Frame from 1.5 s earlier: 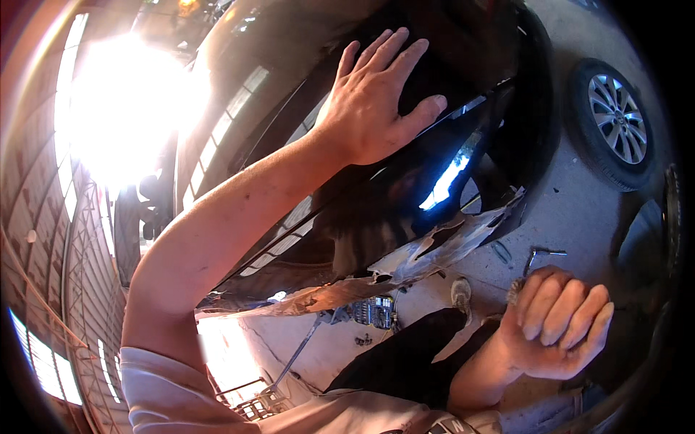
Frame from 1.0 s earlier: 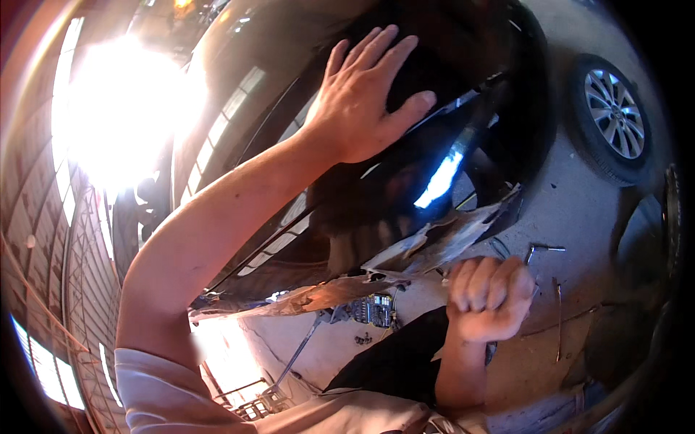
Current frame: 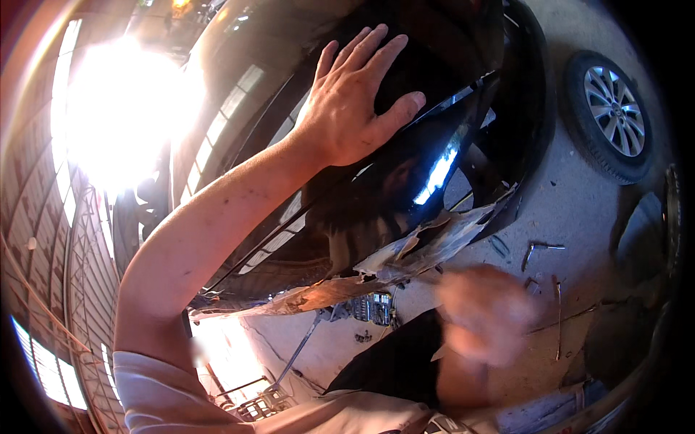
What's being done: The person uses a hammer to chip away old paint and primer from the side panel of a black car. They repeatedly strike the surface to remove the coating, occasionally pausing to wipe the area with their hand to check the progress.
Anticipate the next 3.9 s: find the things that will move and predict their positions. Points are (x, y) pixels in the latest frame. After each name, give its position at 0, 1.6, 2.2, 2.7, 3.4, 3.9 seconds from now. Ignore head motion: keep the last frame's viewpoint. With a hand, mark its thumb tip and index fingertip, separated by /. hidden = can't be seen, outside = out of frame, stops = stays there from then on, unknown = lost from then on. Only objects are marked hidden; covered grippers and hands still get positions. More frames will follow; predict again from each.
metal scraper with wooden handle: (432, 279) (492, 297) (368, 317) (461, 253) (454, 250) (481, 268)
right hand: (530, 308)/(515, 333) (547, 306)/(522, 326) (521, 293)/(500, 309) (543, 257)/(531, 277) (526, 257)/(516, 275) (550, 272)/(533, 289)

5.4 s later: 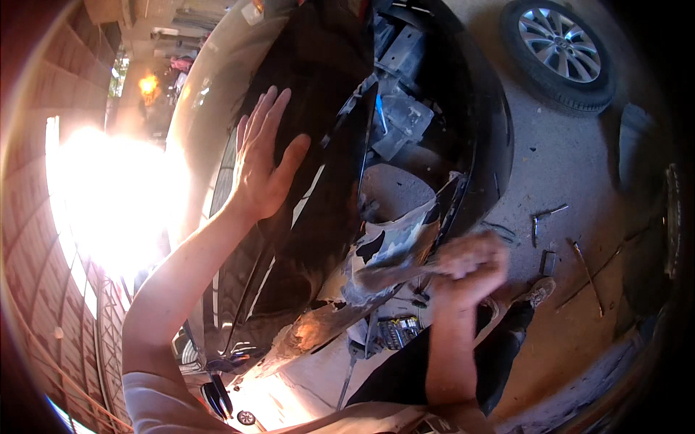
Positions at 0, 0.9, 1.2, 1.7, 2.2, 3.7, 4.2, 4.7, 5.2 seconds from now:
metal scraper with wooden handle: (413, 271) (359, 242) (358, 236) (294, 239) (322, 256) (277, 245) (290, 244) (318, 243) (456, 198)
left hand: (302, 142)/(283, 94) (313, 139)/(286, 93) (319, 137)/(288, 93) unknown
right hand: (496, 236)/(483, 263) (460, 194)/(440, 237) (470, 152)/(435, 216) (315, 178)/(375, 264) (335, 268)/(371, 280) (149, 387)/(345, 350) (285, 243)/(344, 272) (320, 333)/(410, 359) (572, 142)/(526, 201)

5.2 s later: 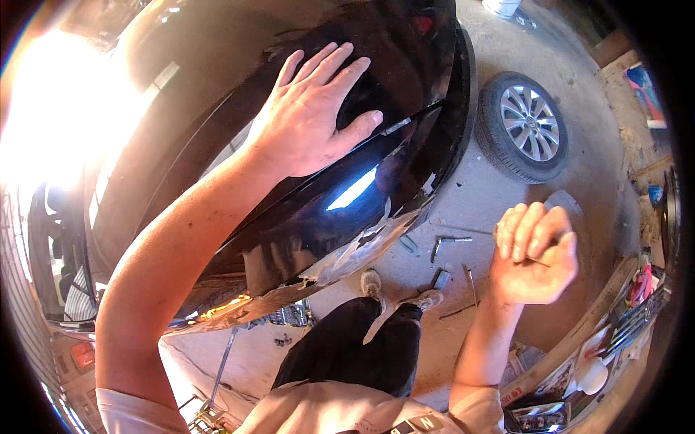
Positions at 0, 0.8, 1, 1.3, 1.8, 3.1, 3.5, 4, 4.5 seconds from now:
metal scraper with wooden handle: (496, 232) (376, 218) (399, 240) (426, 234) hidden hidden (398, 227) hidden hidden
left hand: (370, 116)/(362, 57) (359, 120)/(342, 56) (357, 121)/(337, 59) (356, 124)/(329, 59) (357, 121)/(332, 58) (359, 120)/(335, 56) (353, 120)/(332, 58) (355, 123)/(332, 59) (349, 124)/(326, 61)
right hand: (573, 241)/(534, 250) (348, 274)/(371, 275) (369, 340)/(390, 327) (407, 326)/(428, 313) (378, 255)/(400, 260) (389, 264)/(410, 266) (384, 277)/(407, 284) (394, 337)/(415, 329) (372, 287)/(381, 285)

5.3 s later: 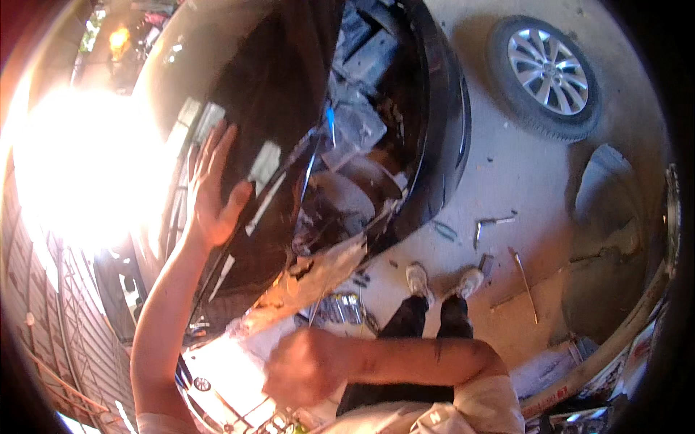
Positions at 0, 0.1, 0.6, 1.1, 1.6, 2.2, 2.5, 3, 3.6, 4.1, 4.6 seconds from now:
metal scraper with wooden handle: (313, 317) (319, 312) (354, 284) (395, 248) (366, 243) (357, 243) (377, 241) (363, 248) (414, 227) (408, 227) (389, 228)
right hand: (278, 386)/(296, 383) (293, 349)/(307, 343) (311, 324)/(322, 321) (456, 215)/(436, 235) (439, 213)/(424, 249) (405, 253)/(421, 261) (430, 219)/(427, 248) (398, 222)/(402, 242) (499, 179)/(486, 219) (497, 172)/(482, 209) (453, 167)/(444, 200)

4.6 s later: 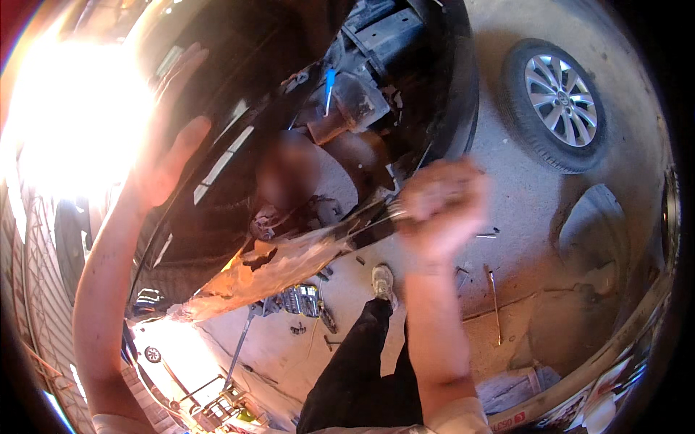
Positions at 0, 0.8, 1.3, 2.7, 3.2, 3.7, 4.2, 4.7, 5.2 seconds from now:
metal scraper with wooden handle: (380, 219) (363, 260) (294, 270) (281, 307) (312, 255) (286, 300) (314, 269) (307, 293) (316, 267)
left hand: (209, 123)/(201, 53) (210, 126)/(202, 57) (207, 126)/(198, 57) (198, 120)/(194, 54) (196, 124)/(192, 58) (196, 125)/(192, 58) (192, 117)/(191, 56) (192, 115)/(191, 56) unknown
right hand: (476, 157)/(458, 196) (481, 281)/(441, 302) (241, 345)/(262, 339) (227, 371)/(240, 362) (236, 333)/(260, 322) (215, 386)/(240, 385) (233, 346)/(259, 345) (233, 373)/(258, 376) (232, 359)/(256, 361)

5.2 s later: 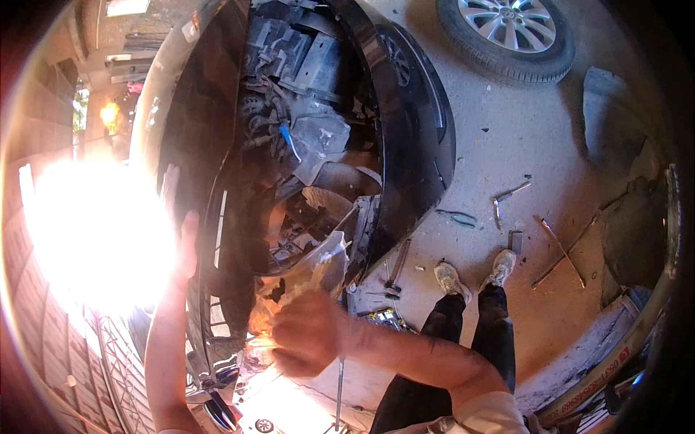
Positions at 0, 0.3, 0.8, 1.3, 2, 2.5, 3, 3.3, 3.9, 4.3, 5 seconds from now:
metal scraper with wooden handle: (317, 284) (320, 288) (319, 311) (304, 308) (278, 303) (315, 303) (295, 327) (299, 327) (313, 325) (293, 326) (274, 349)
right hand: (268, 372)/(288, 371) (266, 372)/(286, 369) (278, 378)/(288, 367) (310, 330)/(328, 321) (295, 328)/(319, 334) (318, 309)/(324, 303) (280, 373)/(307, 377) (307, 351)/(320, 354) (332, 315)/(342, 322) (289, 336)/(304, 346) (279, 335)/(296, 345)

